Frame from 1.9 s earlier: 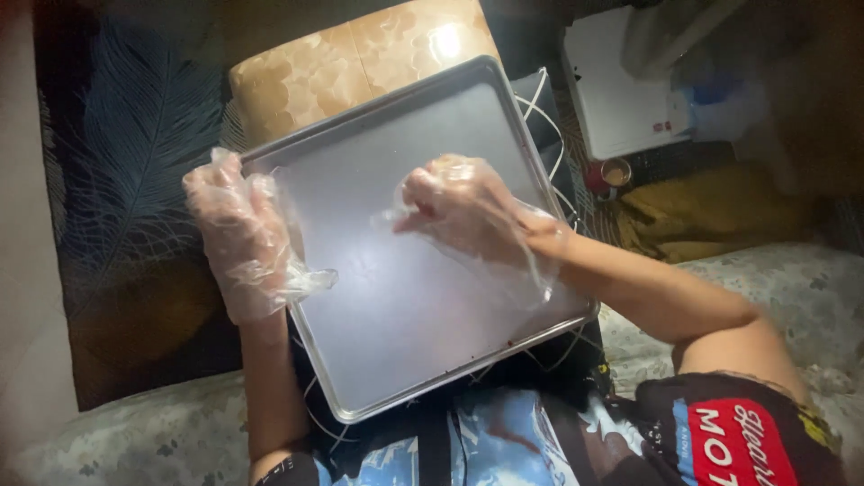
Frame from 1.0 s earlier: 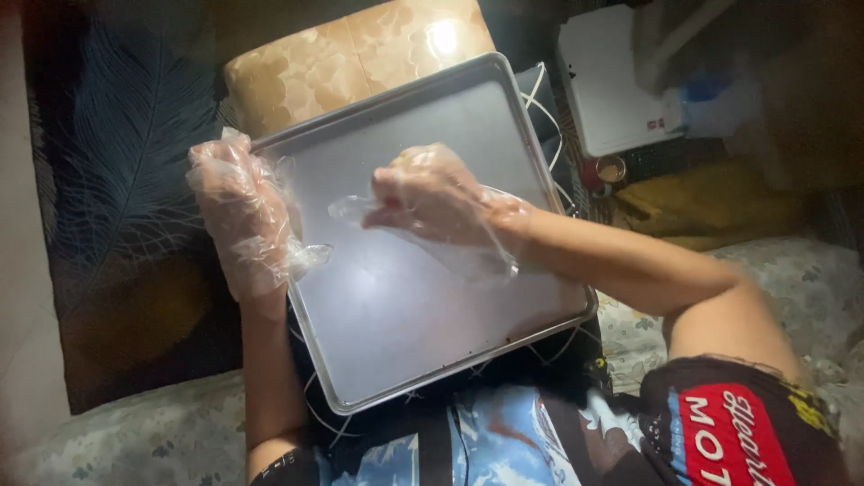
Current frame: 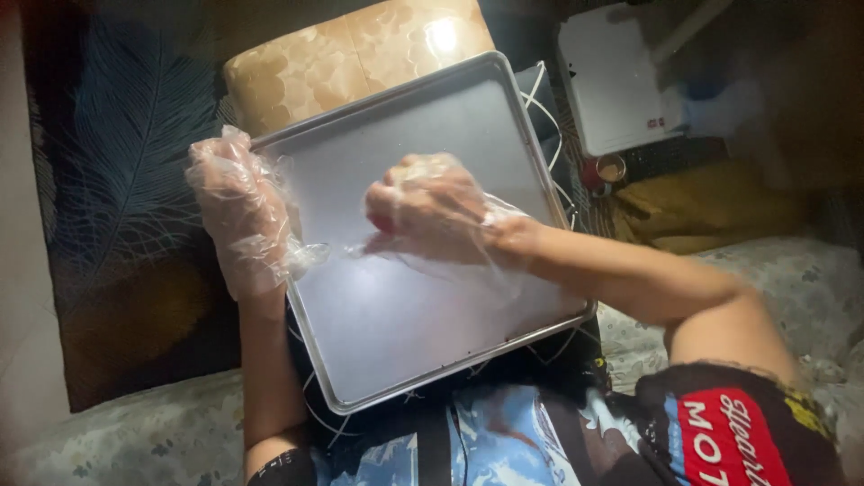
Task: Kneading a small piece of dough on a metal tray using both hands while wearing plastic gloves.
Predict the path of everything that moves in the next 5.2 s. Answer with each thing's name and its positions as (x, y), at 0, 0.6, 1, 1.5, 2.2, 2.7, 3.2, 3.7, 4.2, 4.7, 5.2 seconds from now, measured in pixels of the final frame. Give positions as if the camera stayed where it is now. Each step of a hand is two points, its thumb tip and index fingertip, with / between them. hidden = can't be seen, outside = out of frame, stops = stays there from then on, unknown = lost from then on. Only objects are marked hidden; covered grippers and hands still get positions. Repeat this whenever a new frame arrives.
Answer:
red dough: (385, 224) hidden hidden hidden (405, 209) (390, 219) (389, 218) (389, 216) hidden hidden hidden
left hand: (243, 151)/(249, 141) (243, 151)/(243, 142) (246, 150)/(247, 140) (241, 147)/(247, 138) (243, 148)/(246, 142) (249, 147)/(249, 141) (249, 148)/(246, 130) (248, 150)/(246, 142) (472, 260)/(452, 242) (471, 220)/(439, 215) (456, 222)/(430, 193)
right hand: (368, 243)/(375, 212) (347, 264)/(358, 240) (387, 275)/(396, 232) (378, 247)/(401, 230) (387, 280)/(379, 220) (363, 262)/(378, 215) (376, 269)/(375, 239) (392, 259)/(360, 195) (468, 186)/(453, 180) (464, 180)/(453, 178) (456, 180)/(448, 180)

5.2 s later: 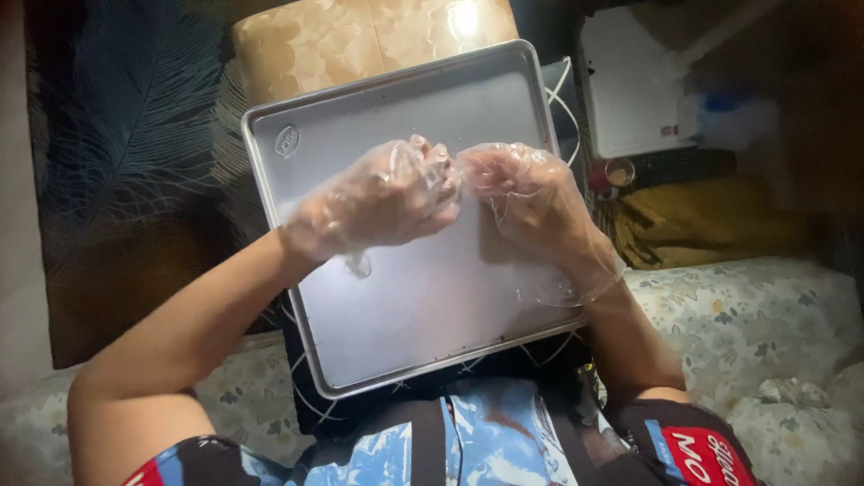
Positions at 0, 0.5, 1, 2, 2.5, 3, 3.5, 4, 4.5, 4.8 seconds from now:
left hand: (463, 218)/(439, 185) (456, 232)/(438, 195) (454, 206)/(442, 205) (467, 195)/(447, 184) (428, 227)/(446, 213) (467, 192)/(437, 193) (456, 191)/(435, 147) (455, 199)/(433, 189) (449, 200)/(426, 206) (450, 175)/(423, 201)

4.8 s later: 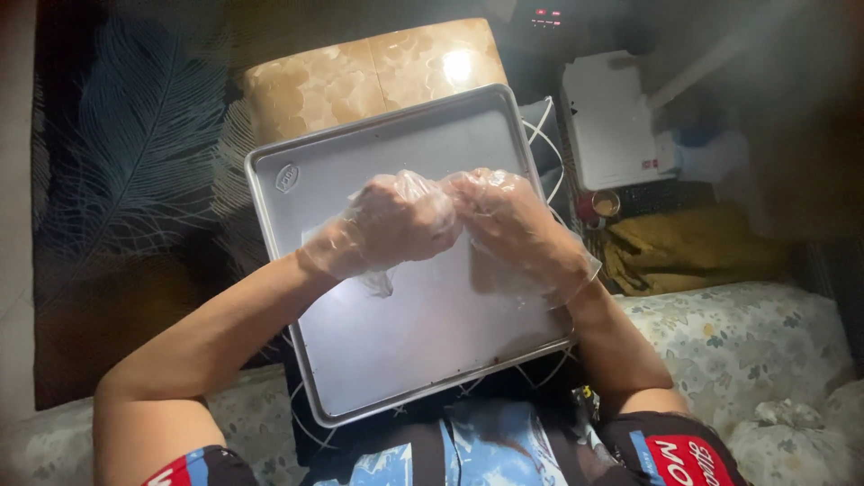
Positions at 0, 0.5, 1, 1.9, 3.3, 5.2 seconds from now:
left hand: (451, 202)/(426, 226) (441, 236)/(436, 229) (457, 221)/(424, 225) (472, 231)/(440, 195) (455, 229)/(435, 217) (461, 243)/(443, 224)

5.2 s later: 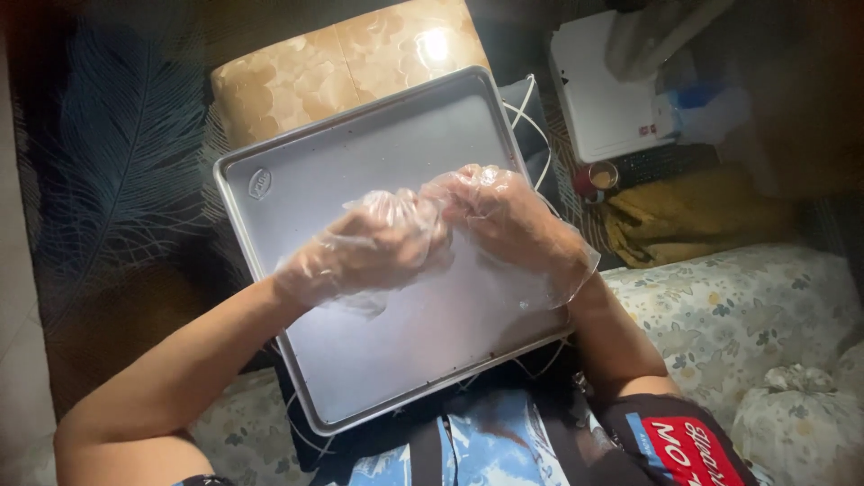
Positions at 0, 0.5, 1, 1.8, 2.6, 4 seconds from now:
left hand: (444, 240)/(425, 222) (440, 213)/(415, 209) (425, 219)/(421, 205) (434, 222)/(418, 218) (431, 238)/(405, 201) (396, 215)/(367, 165)
right hand: (440, 204)/(431, 201) (466, 195)/(449, 183) (432, 204)/(435, 214) (461, 197)/(423, 190) (433, 214)/(426, 217) (425, 208)/(419, 175)

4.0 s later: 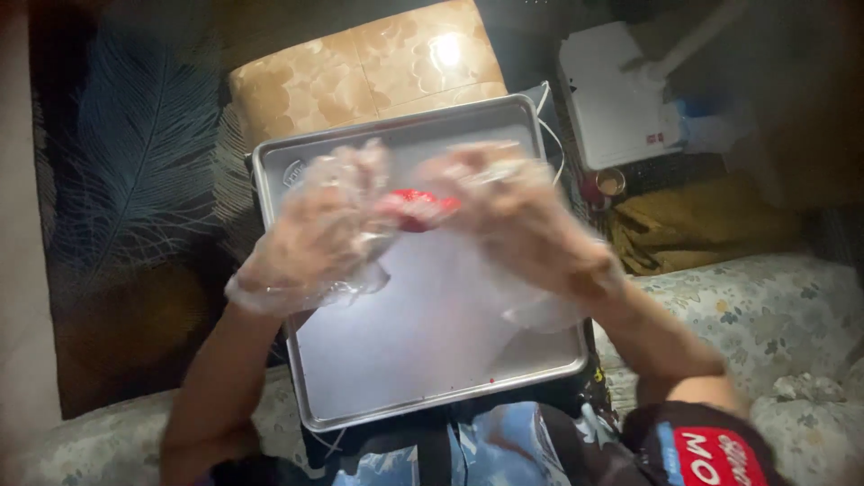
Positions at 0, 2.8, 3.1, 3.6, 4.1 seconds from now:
red dough: (420, 209) hidden hidden (416, 264) hidden
left hand: (409, 215)/(381, 166) (304, 162)/(317, 146) (310, 166)/(317, 151) (349, 169)/(342, 155) (354, 159)/(345, 145)
right hand: (438, 208)/(434, 176) (396, 281)/(410, 244) (378, 239)/(389, 226) (408, 306)/(376, 255) (367, 221)/(378, 225)

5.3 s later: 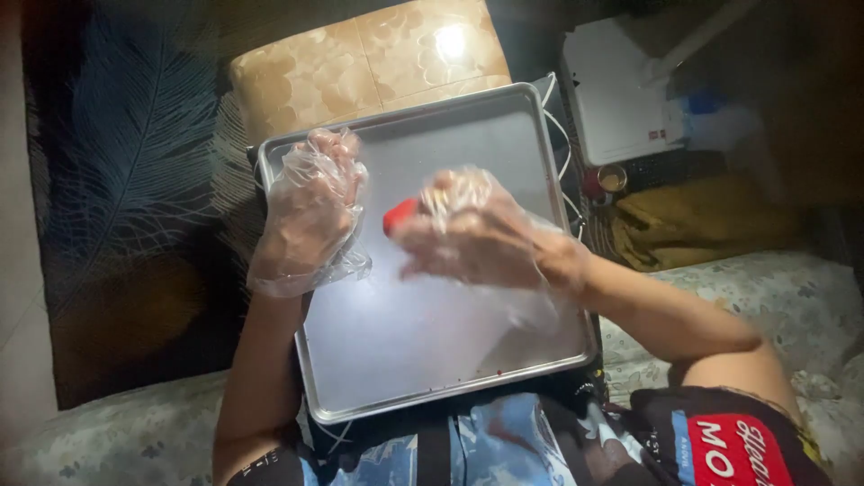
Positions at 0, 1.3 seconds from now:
left hand: (367, 151)/(354, 133) (347, 152)/(338, 131)
right hand: (395, 265)/(396, 236) (404, 238)/(398, 235)

